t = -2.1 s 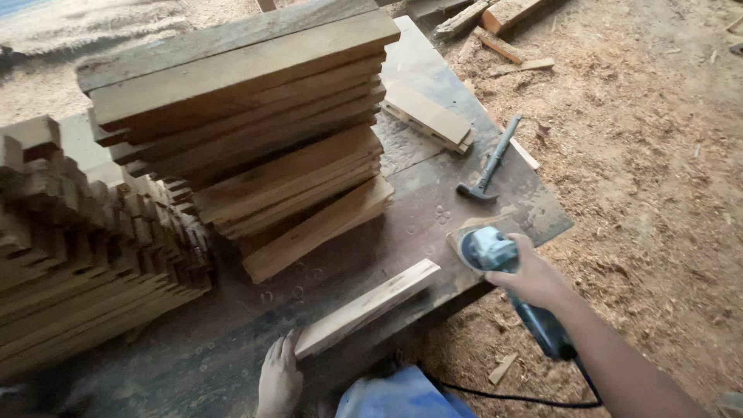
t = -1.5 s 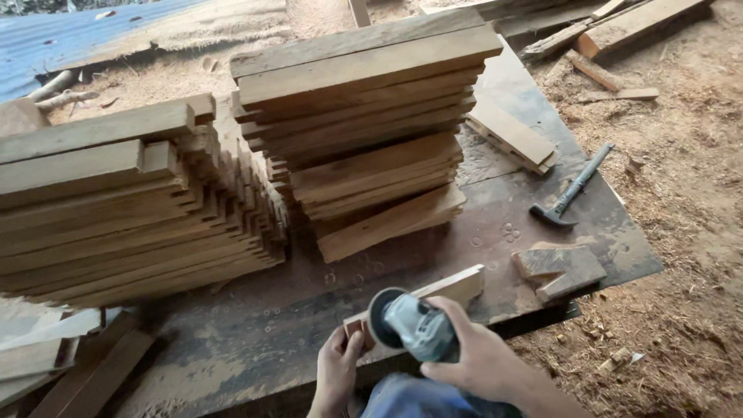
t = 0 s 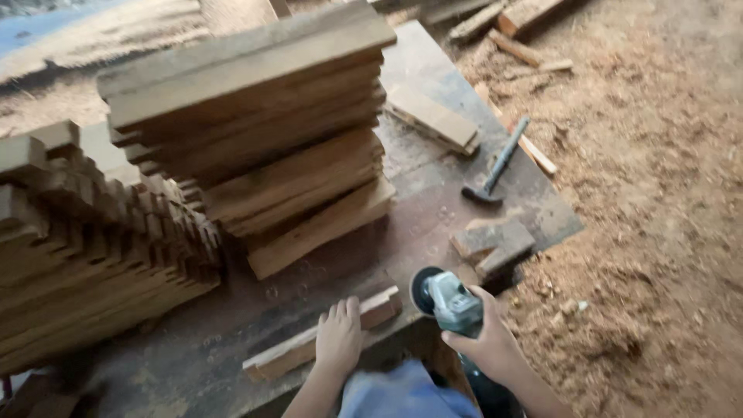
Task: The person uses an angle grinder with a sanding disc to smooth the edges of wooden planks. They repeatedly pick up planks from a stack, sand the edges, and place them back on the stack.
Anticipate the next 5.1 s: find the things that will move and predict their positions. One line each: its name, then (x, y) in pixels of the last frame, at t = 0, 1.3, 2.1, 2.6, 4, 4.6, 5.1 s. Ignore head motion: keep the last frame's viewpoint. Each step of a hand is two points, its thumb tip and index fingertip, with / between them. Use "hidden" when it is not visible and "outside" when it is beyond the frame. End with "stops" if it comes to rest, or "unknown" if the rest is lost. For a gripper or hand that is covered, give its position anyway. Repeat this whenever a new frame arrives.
angle grinder: (464, 325) (438, 317) (437, 313) (447, 310) (438, 318) (445, 317) (493, 331)
short wooden plank: (323, 337) (324, 340) (323, 340) (325, 339) (324, 344) (324, 343) (320, 363)
left hand: (358, 326)/(354, 306) (363, 328)/(362, 312) (363, 329)/(363, 314) (363, 330)/(364, 314) (366, 329)/(363, 299) (364, 330)/(364, 299) (353, 351)/(371, 320)
right hand: (446, 339)/(473, 290) (421, 333)/(440, 276) (422, 331)/(439, 275) (431, 328)/(450, 274) (426, 337)/(435, 280) (436, 333)/(445, 280) (471, 337)/(499, 294)

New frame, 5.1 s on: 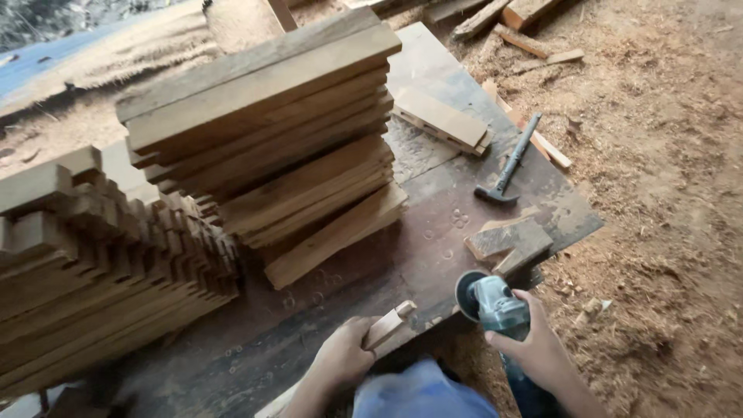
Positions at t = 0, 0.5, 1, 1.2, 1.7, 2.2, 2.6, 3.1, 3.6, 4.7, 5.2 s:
angle grinder: (511, 329) (497, 329) (492, 331) (476, 319) (447, 320) (446, 317) (445, 319) (453, 318) (447, 316) (466, 324) (451, 324)
short wooden plank: (337, 362) (328, 336) (333, 329) (339, 338) (333, 341) (334, 340) (333, 341) (334, 342) (335, 341) (342, 346) (339, 346)
left hand: (368, 350)/(386, 319) (299, 337)/(318, 346) (372, 317)/(364, 295) (377, 330)/(375, 308) (384, 336)/(371, 313) (384, 334)/(373, 312) (384, 336)/(372, 314) (384, 336)/(372, 314) (372, 331)/(373, 315) (378, 327)/(376, 300) (380, 331)/(377, 300)
right hand: (488, 336)/(516, 291) (475, 340)/(506, 295) (470, 346)/(501, 296) (459, 344)/(480, 285) (432, 339)/(450, 279) (432, 336)/(449, 276) (431, 339)/(447, 279) (439, 334)/(457, 279) (433, 333)/(448, 277) (449, 340)/(471, 283) (438, 342)/(453, 287)

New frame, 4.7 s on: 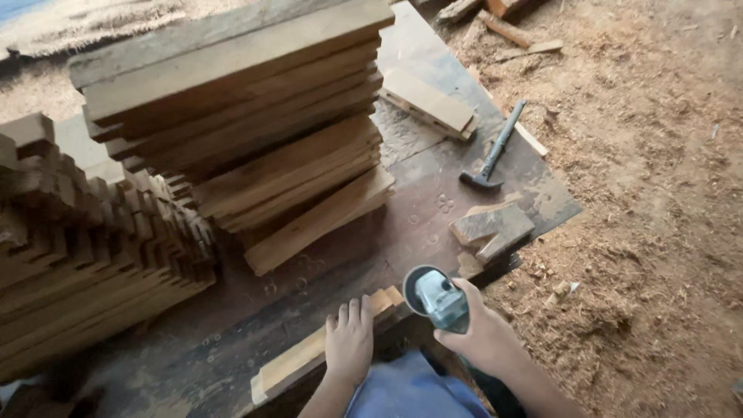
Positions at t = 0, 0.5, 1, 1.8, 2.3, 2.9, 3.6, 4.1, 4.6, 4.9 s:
angle grinder: (454, 317) (439, 318) (443, 318) (485, 311) (486, 314) (488, 316) (475, 311) (422, 321) (343, 366) (365, 357)
short wooden plank: (327, 344) (323, 344) (327, 342) (342, 351) (194, 371) hidden hidden outside stops
short wooden plank: (320, 219) (320, 219) (320, 219) (320, 219) (320, 219) (303, 258) (382, 319) (378, 321) (371, 322) (367, 323)
left hand: (364, 322)/(361, 294) (366, 325)/(362, 295) (367, 326)/(364, 294) (392, 344)/(398, 316) (222, 358)/(219, 331) (273, 310)/(246, 276) (312, 331)/(313, 322) (269, 339)/(324, 322) stops
right hand: (437, 334)/(458, 275) (426, 336)/(440, 280) (431, 336)/(442, 278) (434, 323)/(443, 273) (445, 328)/(458, 280) (475, 338)/(499, 291) (460, 325)/(479, 275) (410, 345)/(424, 289) (336, 394)/(342, 325) (351, 385)/(361, 317)

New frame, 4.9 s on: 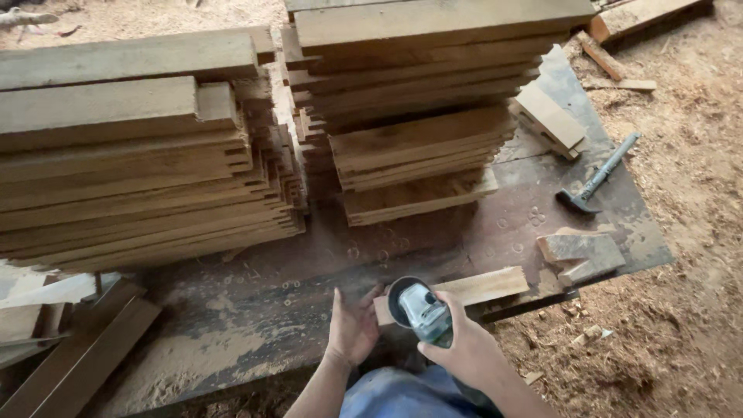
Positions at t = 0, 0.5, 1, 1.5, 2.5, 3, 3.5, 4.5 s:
angle grinder: (438, 326) (460, 322) (548, 316) (428, 322) (507, 310) (472, 309) (528, 306) (518, 303)
short wooden plank: (450, 295) (455, 292) (452, 291) (459, 291) (453, 290) (469, 286) (453, 288) (450, 283)
left hand: (334, 286)/(383, 284) (341, 285)/(388, 285) (346, 283)/(389, 285) (341, 282)/(390, 282) (346, 283)/(387, 284) (356, 279)/(397, 281) (374, 295)/(380, 286) (375, 288)/(375, 283)
right hand: (421, 348)/(438, 288) (445, 341)/(466, 290) (519, 313)/(556, 278) (417, 344)/(430, 287) (489, 320)/(514, 276) (456, 325)/(483, 281) (509, 315)/(538, 273) (502, 315)/(532, 277)

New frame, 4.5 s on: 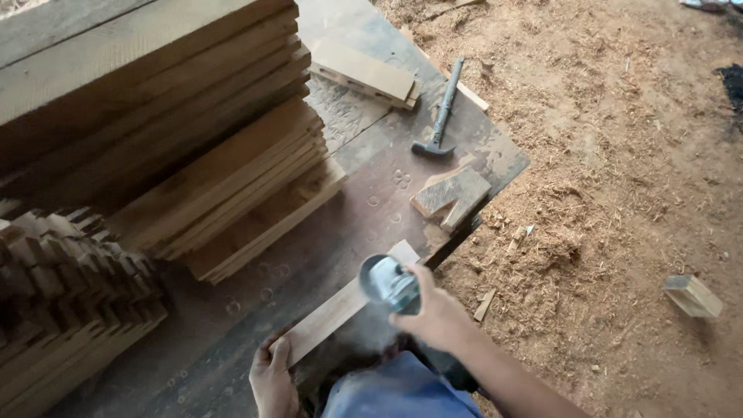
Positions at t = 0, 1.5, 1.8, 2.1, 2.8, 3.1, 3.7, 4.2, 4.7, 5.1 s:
angle grinder: (406, 300) (488, 309) (479, 310) (473, 313) (473, 312) (469, 314) (480, 307) (516, 303) (514, 297) (510, 294)
short wooden plank: (344, 305) (337, 331) (340, 333) (338, 338) (334, 315) (333, 318) (367, 321) (409, 292) (416, 291) (414, 288)
left hand: (281, 341)/(283, 333) (276, 387)/(258, 363) (279, 391)/(267, 368) (276, 402)/(267, 380) (274, 371)/(279, 381) (273, 371)/(279, 383) (351, 384)/(336, 350) (410, 317)/(390, 302) (430, 326)/(391, 298) (423, 321)/(370, 292)
right hand: (393, 321)/(412, 265) (465, 317)/(491, 271) (459, 323)/(483, 270) (455, 327)/(480, 274) (452, 326)/(480, 274) (450, 329)/(475, 276) (463, 317)/(489, 270) (496, 309)/(533, 270) (493, 303)/(532, 268) (492, 304)/(528, 263)

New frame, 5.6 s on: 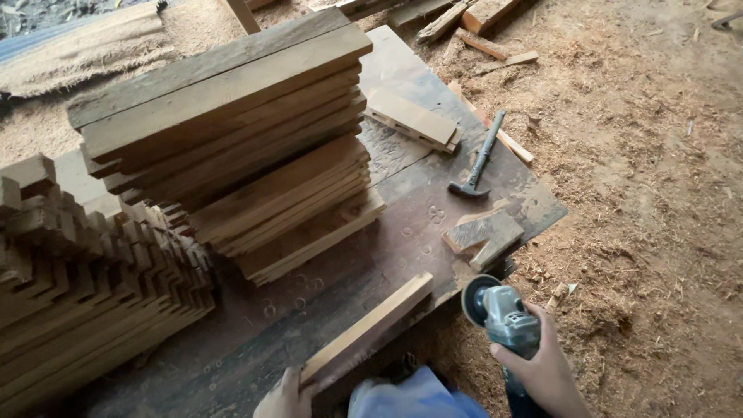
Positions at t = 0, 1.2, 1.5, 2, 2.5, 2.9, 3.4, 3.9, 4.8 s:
angle grinder: (514, 334) (350, 358) (357, 352) (449, 307) (444, 309) (446, 312) (344, 364) (458, 309) (381, 348)
short wooden plank: (367, 331) (393, 309) (389, 309) (377, 310) (378, 309) (379, 315) (390, 310) (379, 313) (391, 309)
left hand: (313, 382)/(302, 364) (326, 358)/(323, 324) (322, 355)/(325, 324) (325, 348)/(323, 318) (321, 353)/(318, 323) (320, 357)/(323, 324) (326, 359)/(323, 325) (324, 354)/(323, 325) (321, 364)/(318, 328)
right hand: (491, 345)/(529, 303) (340, 385)/(349, 318) (347, 379)/(361, 314) (428, 316)/(454, 267) (424, 326)/(449, 275) (424, 322)/(452, 273) (337, 390)/(349, 327) (435, 324)/(459, 277) (377, 381)/(381, 314)

